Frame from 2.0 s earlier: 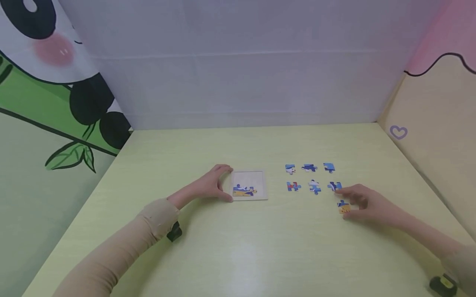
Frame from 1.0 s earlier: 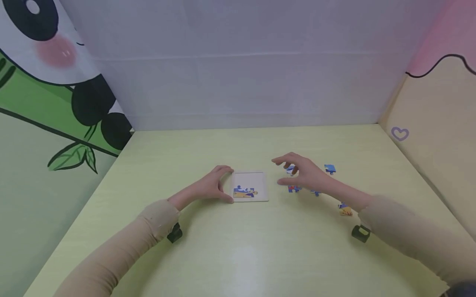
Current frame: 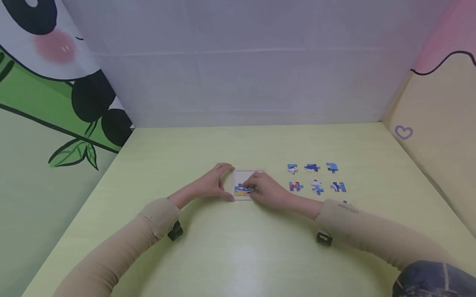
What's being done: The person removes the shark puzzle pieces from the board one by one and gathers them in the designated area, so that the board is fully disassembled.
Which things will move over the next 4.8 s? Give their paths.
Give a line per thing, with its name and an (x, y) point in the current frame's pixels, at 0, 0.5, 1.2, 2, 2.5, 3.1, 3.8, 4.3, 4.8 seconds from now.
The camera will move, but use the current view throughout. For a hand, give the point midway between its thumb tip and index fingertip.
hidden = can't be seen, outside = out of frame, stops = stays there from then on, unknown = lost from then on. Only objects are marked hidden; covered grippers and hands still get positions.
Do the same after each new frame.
blue, white and yellow edge puzzle piece: (249, 191) (248, 190) (250, 190) (258, 193) (273, 201) (301, 210) (320, 209) (324, 209) (325, 209)
right hand: (240, 189) (239, 190) (243, 193) (251, 193) (266, 201) (294, 209) (313, 208) (317, 208) (317, 208)

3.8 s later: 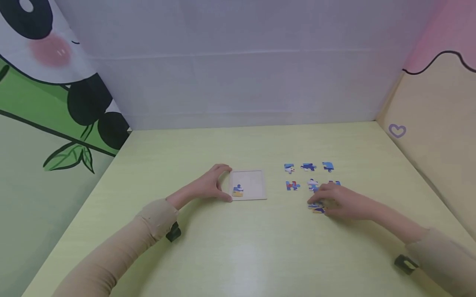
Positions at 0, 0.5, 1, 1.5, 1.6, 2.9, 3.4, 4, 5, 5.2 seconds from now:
right hand: (310, 207) (314, 207) (314, 207) (315, 208) (315, 207) (309, 206) (288, 195) (261, 181) (234, 189) (233, 189)

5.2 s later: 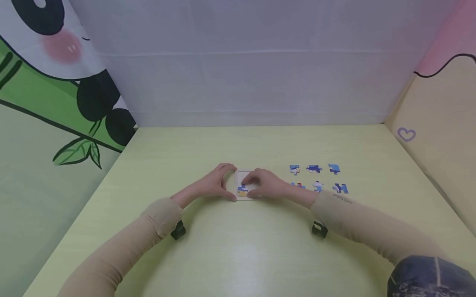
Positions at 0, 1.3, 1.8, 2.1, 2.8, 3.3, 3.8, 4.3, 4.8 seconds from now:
blue and sandy yellow corner puzzle piece: (242, 191) (242, 191) (244, 192) (250, 193) (275, 203) (294, 211) (303, 212) stops
right hand: (238, 189) (237, 190) (239, 190) (244, 192) (270, 202) (289, 210) (297, 211) stops

